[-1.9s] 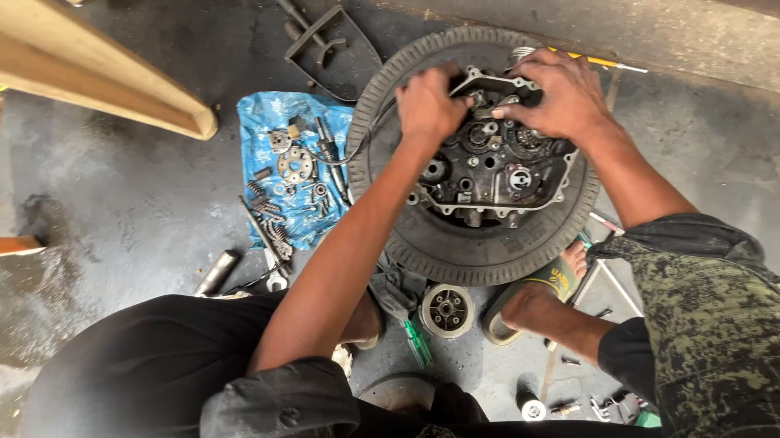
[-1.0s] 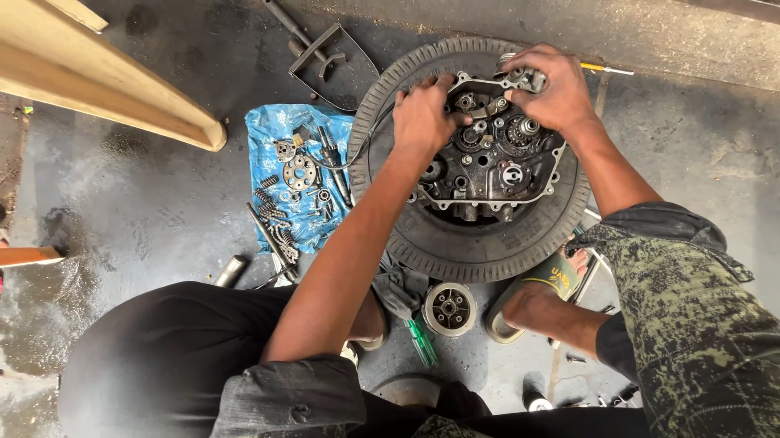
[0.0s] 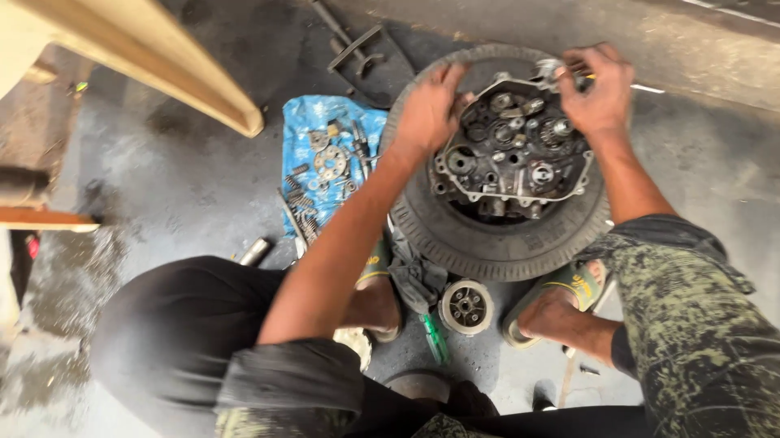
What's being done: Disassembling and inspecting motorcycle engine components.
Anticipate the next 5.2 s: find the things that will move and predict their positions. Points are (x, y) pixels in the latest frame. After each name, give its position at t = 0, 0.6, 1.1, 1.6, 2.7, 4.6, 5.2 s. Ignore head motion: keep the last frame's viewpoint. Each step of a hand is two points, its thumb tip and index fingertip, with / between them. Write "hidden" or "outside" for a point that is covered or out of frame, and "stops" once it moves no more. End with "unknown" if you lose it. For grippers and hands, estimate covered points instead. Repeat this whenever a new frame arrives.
open engine crankcase: (514, 144) (508, 139) (519, 140) (527, 133) (511, 126) stops
left hand: (467, 96)/(466, 65) (334, 99)/(314, 82) (309, 113)/(299, 90) (291, 91)/(264, 79) (285, 92)/(267, 84) (291, 103)/(280, 88) (331, 245)/(318, 220)
right hand: (566, 73)/(566, 60) (568, 72)/(569, 62) (581, 72)/(583, 58) (597, 65)/(597, 52) (354, 225)/(348, 218) (344, 232)/(333, 212) (347, 233)/(337, 210)

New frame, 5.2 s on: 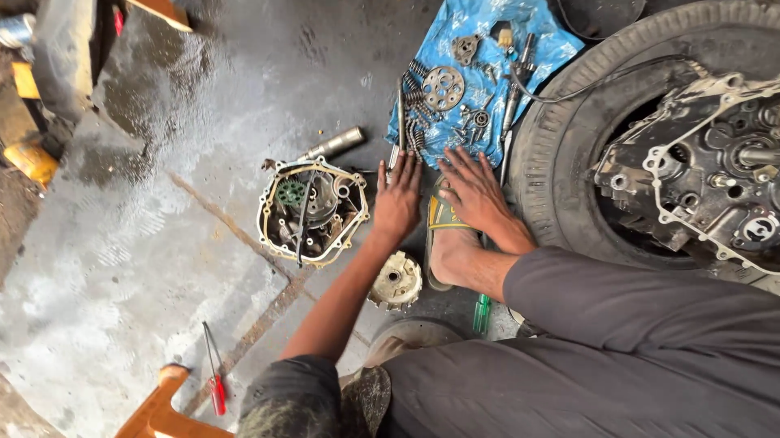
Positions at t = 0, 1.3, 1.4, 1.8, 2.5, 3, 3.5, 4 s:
pale metal clutch basket: (395, 280) (395, 280) (395, 280) (395, 280) (396, 278) (397, 285) (383, 267) (398, 223)
green plastic gear: (290, 192) hidden hidden (304, 202) stops
left hand: (415, 193)/(416, 160) (299, 187)/(304, 166) (299, 197)/(298, 184) (313, 214)/(289, 190) (395, 262)/(387, 246) (394, 274)/(378, 255) (372, 253)/(360, 237) (382, 213)/(375, 200)
right hand: (440, 191)/(441, 161) (464, 186)/(458, 167) (464, 188)/(458, 168) (464, 190)/(460, 171) (472, 199)/(465, 181) (473, 204)/(468, 186) (477, 212)/(473, 190) (474, 216)/(472, 190)

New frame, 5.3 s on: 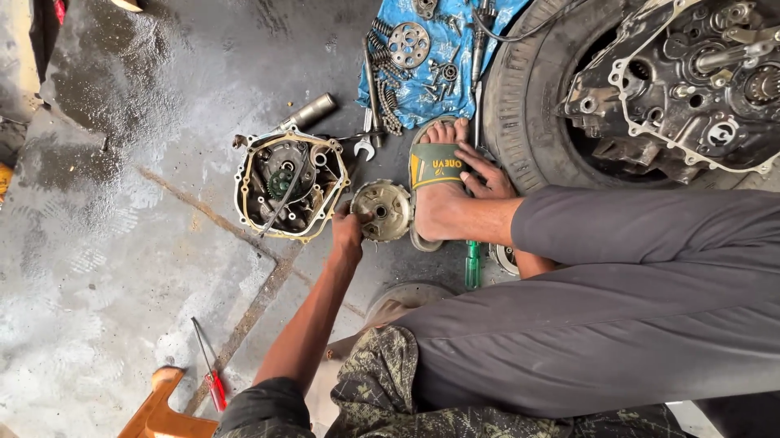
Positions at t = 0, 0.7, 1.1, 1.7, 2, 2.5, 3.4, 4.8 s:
pale metal clutch basket: (381, 211) (385, 210) (364, 243) stops
steel shaft with gear: (480, 30) (480, 30) (505, 53) (483, 74) (457, 109) outside hidden hidden
left hand: (368, 215)/(357, 199) (391, 212)/(378, 184) (497, 71)/(495, 70) (481, 86)/(462, 84) (454, 111)/(422, 92) outside outside outside
right hand: (462, 175)/(455, 151) (464, 171)/(454, 147) (657, 149)/(618, 85) unknown

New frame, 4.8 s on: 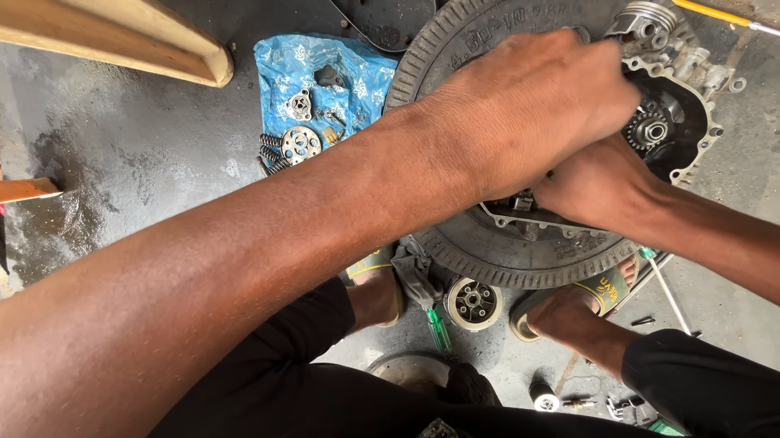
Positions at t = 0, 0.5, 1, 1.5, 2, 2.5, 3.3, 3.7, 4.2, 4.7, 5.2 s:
steel shaft with gear: hidden hidden hidden hidden hidden hidden (551, 135) (535, 138) (529, 138) (529, 137) (518, 137)
left hand: (548, 119)/(572, 112) (561, 112)/(604, 96) (539, 114)/(565, 112) (540, 147)/(561, 119) (557, 149)/(561, 126) (528, 137)/(556, 136) (502, 158)/(490, 162) (496, 155)/(477, 155) (490, 154)/(470, 158) (481, 150)/(469, 154) (477, 159)/(463, 156)
right hand: (540, 172)/(542, 167) (543, 169)/(552, 157) (536, 173)/(540, 165) (529, 184)/(539, 177) (540, 194)/(517, 178) (560, 163)/(573, 159) (544, 150)/(528, 120) (545, 149)/(531, 125) (549, 149)/(533, 122) (553, 146)/(535, 119) (553, 141)/(538, 116)

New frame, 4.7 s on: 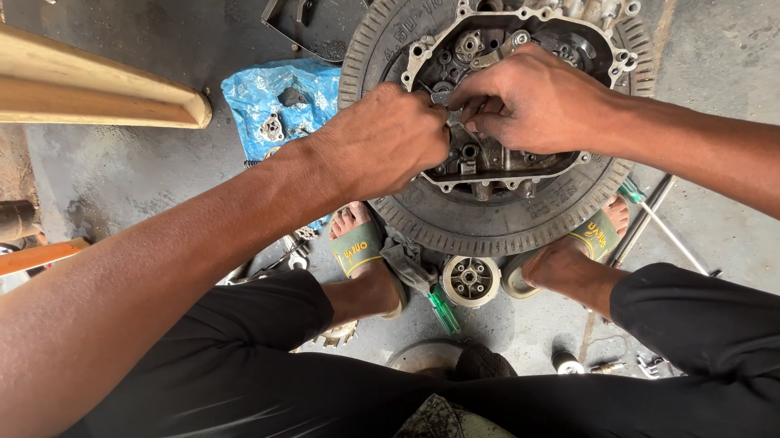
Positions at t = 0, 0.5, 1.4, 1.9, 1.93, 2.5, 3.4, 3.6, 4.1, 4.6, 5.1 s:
steel shaft with gear: (451, 120) (442, 123) (436, 132) (442, 130) (441, 130) (434, 129) (446, 114) (449, 122) (450, 126) stops
left hand: (411, 142)/(402, 148) (411, 150)/(398, 151) (390, 143)/(384, 146) (406, 137)/(402, 138) (407, 136)/(402, 137) (406, 138)/(398, 134) (393, 136)/(384, 139) (397, 140)/(377, 143) (399, 139)/(378, 140) (428, 159)/(382, 141) (430, 158)/(380, 140)
right hand: (476, 123)/(454, 103) (474, 119)/(457, 100) (484, 122)/(467, 105) (480, 122)/(456, 98) (477, 123)/(453, 96) (429, 157)/(446, 130) (444, 138)/(425, 109) (444, 147)/(438, 121) (439, 151)/(440, 131) (441, 157)/(438, 139) (448, 151)/(438, 145)

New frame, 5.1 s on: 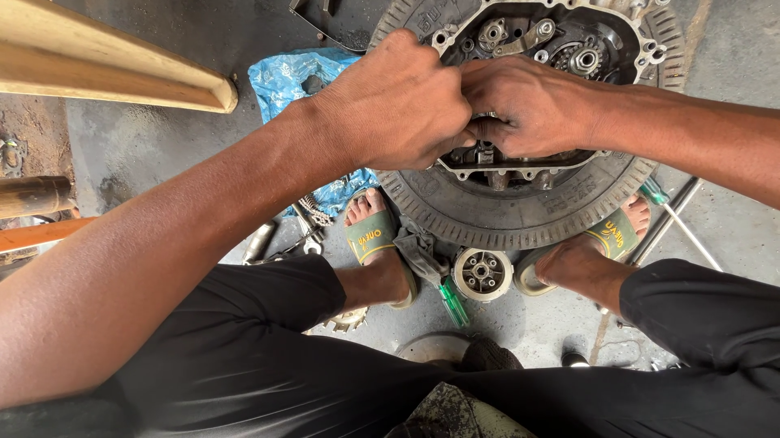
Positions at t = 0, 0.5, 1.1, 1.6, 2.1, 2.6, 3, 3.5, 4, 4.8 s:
steel shaft with gear: (483, 117) (450, 133) stops
left hand: (457, 144)/(408, 124) (478, 122)/(437, 88) (471, 119)/(434, 87) (477, 124)/(439, 78) (477, 126)/(437, 81) (482, 126)/(437, 76) (482, 128)/(436, 79) (482, 132)/(439, 76) (479, 129)/(431, 80) (472, 124)/(421, 82)
right hand: (475, 138)/(465, 133) (462, 144)/(472, 134) (454, 156)/(459, 126) (448, 153)/(463, 113) (464, 148)/(461, 126) (449, 163)/(463, 111) (463, 148)/(475, 120) (460, 150)/(468, 127) (453, 147)/(457, 123) (452, 153)/(463, 119)

